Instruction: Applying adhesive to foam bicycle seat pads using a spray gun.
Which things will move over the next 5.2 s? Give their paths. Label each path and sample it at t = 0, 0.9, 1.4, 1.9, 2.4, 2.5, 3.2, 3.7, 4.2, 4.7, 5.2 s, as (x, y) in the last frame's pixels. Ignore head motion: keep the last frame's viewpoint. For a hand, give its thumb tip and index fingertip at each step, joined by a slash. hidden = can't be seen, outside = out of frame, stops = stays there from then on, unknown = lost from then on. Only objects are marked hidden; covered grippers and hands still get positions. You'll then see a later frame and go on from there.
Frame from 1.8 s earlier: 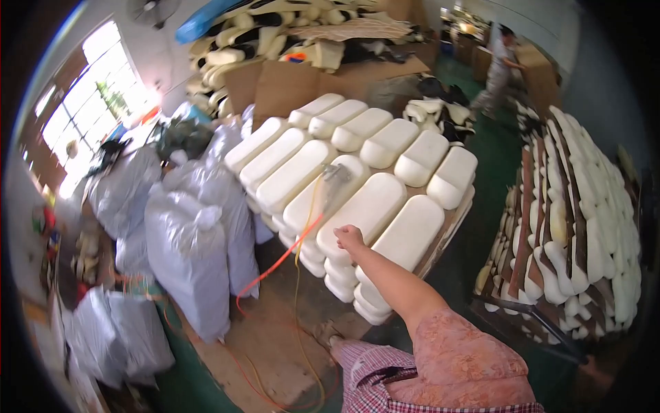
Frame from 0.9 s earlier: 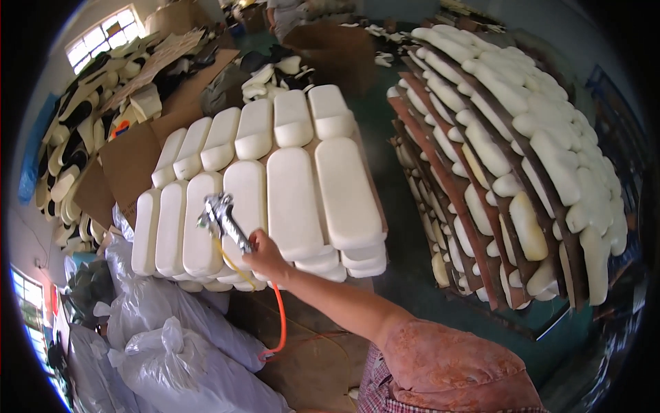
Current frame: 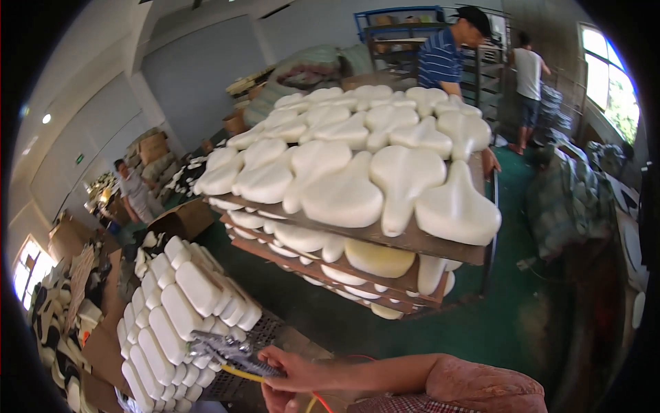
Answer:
metal spray gun: (227, 350) (595, 355) (261, 117) (264, 151) (167, 171) (163, 176) (149, 178) (168, 147) (208, 110) (235, 105) (231, 103)
yellow and orange hoses: (316, 401) (385, 396) (297, 395) (312, 346) (266, 336) (259, 335) (252, 334) (266, 321) (298, 296) (317, 295) (320, 304)
left hand: (294, 401)/(270, 374) outside outside (135, 325)/(134, 340) (151, 269)/(147, 270) (151, 264)/(147, 264) (155, 258)/(152, 260) (162, 254)/(159, 258) (178, 242)/(171, 247) (191, 234)/(184, 239) (191, 237)/(185, 242)

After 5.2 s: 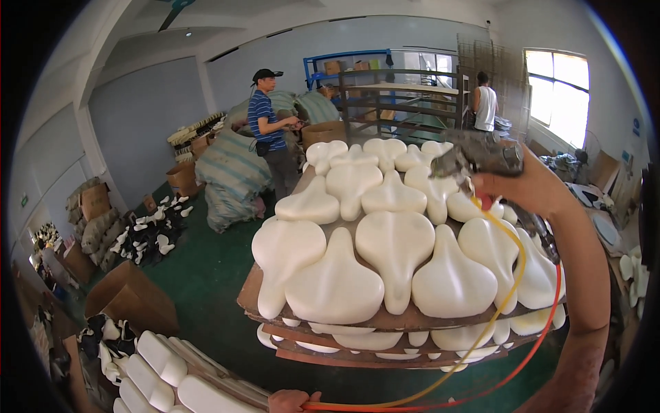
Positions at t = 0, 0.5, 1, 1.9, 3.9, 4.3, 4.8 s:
metal spray gun: (481, 157) (519, 326) (549, 387) (597, 231) hidden hidden (625, 182)
yellow and orange hoses: (474, 374) outside outside (573, 367) hidden hidden (626, 294)
left hand: (322, 395)/(306, 406) outside outside outside outside outside (562, 365)/(553, 377)
right hand: (471, 172)/(477, 165) (492, 379)/(502, 355) outside/(534, 391) (596, 253)/(589, 238) unknown

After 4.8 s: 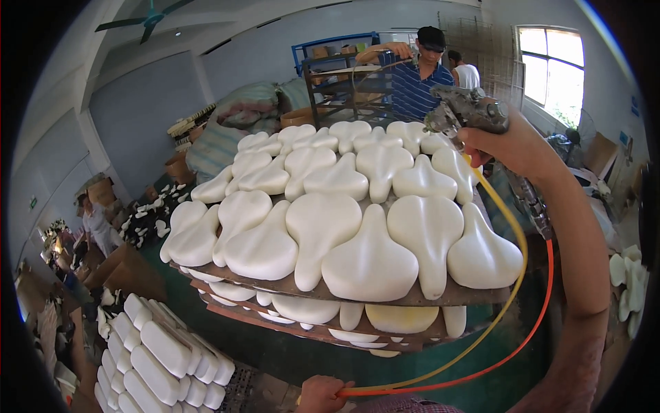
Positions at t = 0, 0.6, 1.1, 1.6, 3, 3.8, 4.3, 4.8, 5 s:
metal spray gun: (469, 114) (529, 223) (541, 389) (567, 150) (609, 229) (594, 163) (631, 230) (612, 180) (599, 156)
yellow and orange hoses: (490, 346) (493, 409) outside (566, 327) (591, 347) (603, 274) (609, 318) (611, 280) (610, 254)
left hand: (354, 386)/(339, 393) outside outside (435, 403)/outside outside (531, 358)/(522, 367) (513, 406)/outside (531, 376)/(524, 385) (548, 343)/(541, 353)
right hand: (460, 142)/(466, 138) (521, 273)/(514, 230) outside/(526, 376) (563, 175)/(558, 167) (611, 256)/(599, 229) (595, 180)/(588, 170) (630, 250)/(623, 228) (614, 193)/(607, 184) (600, 170)/(594, 163)

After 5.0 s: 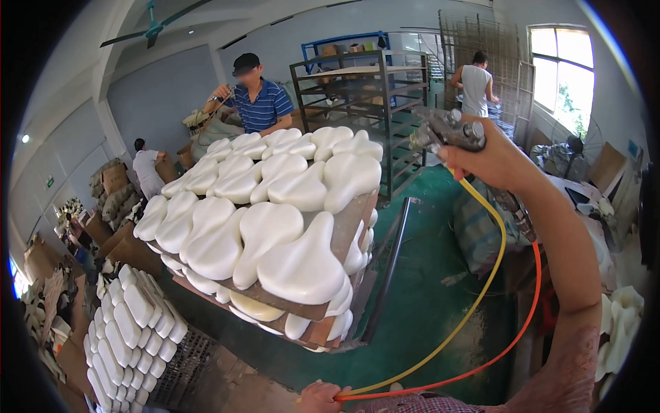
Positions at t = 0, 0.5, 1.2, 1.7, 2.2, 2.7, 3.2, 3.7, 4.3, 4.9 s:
metal spray gun: (448, 132) (476, 170) (487, 358) (522, 182) (520, 135) (486, 154) (445, 127) (444, 131) (415, 134) (415, 133)
yellow and orange hoses: (483, 325) (503, 329) outside (545, 325) (537, 226) (487, 186) (455, 145) (445, 146) (424, 156) (422, 155)
wooden board of white foam saddle pads: (263, 194) (263, 194) (263, 194) (263, 194) (263, 194) (263, 194) (263, 194) (263, 194) (254, 215) (251, 201)
left hand: (346, 391)/(335, 397) (377, 392)/(364, 400) outside (412, 390)/(399, 397) (461, 308)/(456, 310) (428, 219)/(425, 221) (372, 198)/(370, 200) (366, 197)/(364, 195) (350, 217)/(338, 221) (350, 212)/(348, 206)
right hand: (438, 159)/(439, 148) (475, 188)/(463, 173) (483, 398)/(463, 365) (525, 212)/(505, 192) (525, 149)/(512, 140) (490, 152)/(484, 157) (444, 128)/(443, 129) (442, 132)/(441, 133) (415, 137)/(414, 138) (414, 135)/(413, 137)

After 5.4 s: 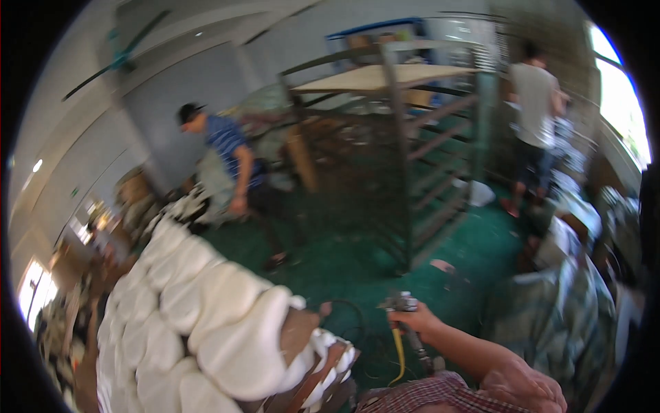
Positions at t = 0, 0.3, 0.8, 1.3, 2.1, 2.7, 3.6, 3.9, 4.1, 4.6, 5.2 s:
metal spray gun: (401, 306) (420, 297) (432, 294) (447, 289) (458, 276) (456, 280) (459, 285) (462, 283) (460, 284) (461, 283) (471, 286)
yellow and orange hoses: (401, 367) (425, 355) (439, 353) (453, 343) (465, 328) (464, 330) (466, 332) (468, 331) (467, 332) (467, 334) (475, 334)
wooden board of white foam saddle pads: (170, 315) (192, 287) (196, 280) (205, 266) (218, 253) (218, 254) (223, 246) (226, 247) (225, 248) (222, 250) (214, 210)
left hand: outside (214, 360)/(225, 353) (223, 353)/(234, 344) (222, 338)/(233, 327) (206, 311)/(220, 298) (197, 321)/(213, 307) (203, 318)/(218, 300) (194, 322)/(209, 302) (189, 323)/(204, 303) (193, 332)/(207, 313) (209, 356)/(221, 333)
right hand: (389, 316)/(391, 311) (410, 305)/(411, 297) (423, 302)/(423, 295) (439, 296)/(439, 292) (451, 282)/(451, 280) (449, 288)/(449, 285) (451, 294)/(452, 290) (454, 292)/(455, 289) (453, 292)/(454, 289) (454, 292)/(454, 289) (464, 294)/(464, 290)

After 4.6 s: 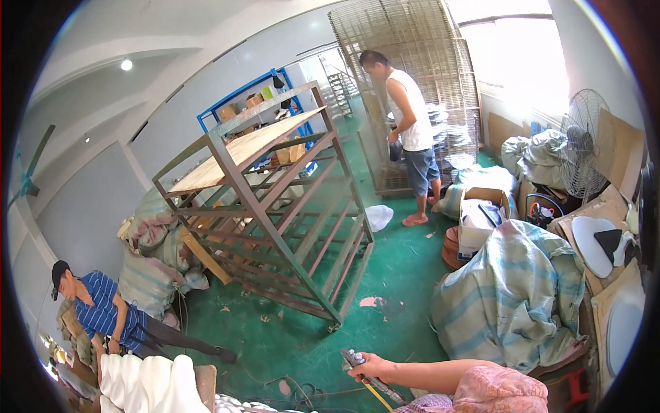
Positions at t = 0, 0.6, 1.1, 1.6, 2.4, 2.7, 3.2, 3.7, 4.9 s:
metal spray gun: (354, 359) (367, 358) (383, 305) (392, 260) (398, 256) (391, 274) (365, 394) hidden hidden
yellow and orange hoses: (384, 402) (394, 397) (399, 342) (396, 295) (401, 281) (401, 302) outside hidden hidden
wooden board of white foam saddle pads: (150, 386) (129, 356) (138, 260) (165, 165) (214, 131) (161, 161) stops
right hand: (348, 373)/(351, 367) (361, 370)/(362, 363) (377, 314)/(378, 309) (386, 267)/(388, 264) (391, 261)/(395, 259) (386, 281)/(389, 277) (361, 409)/(355, 399) unknown

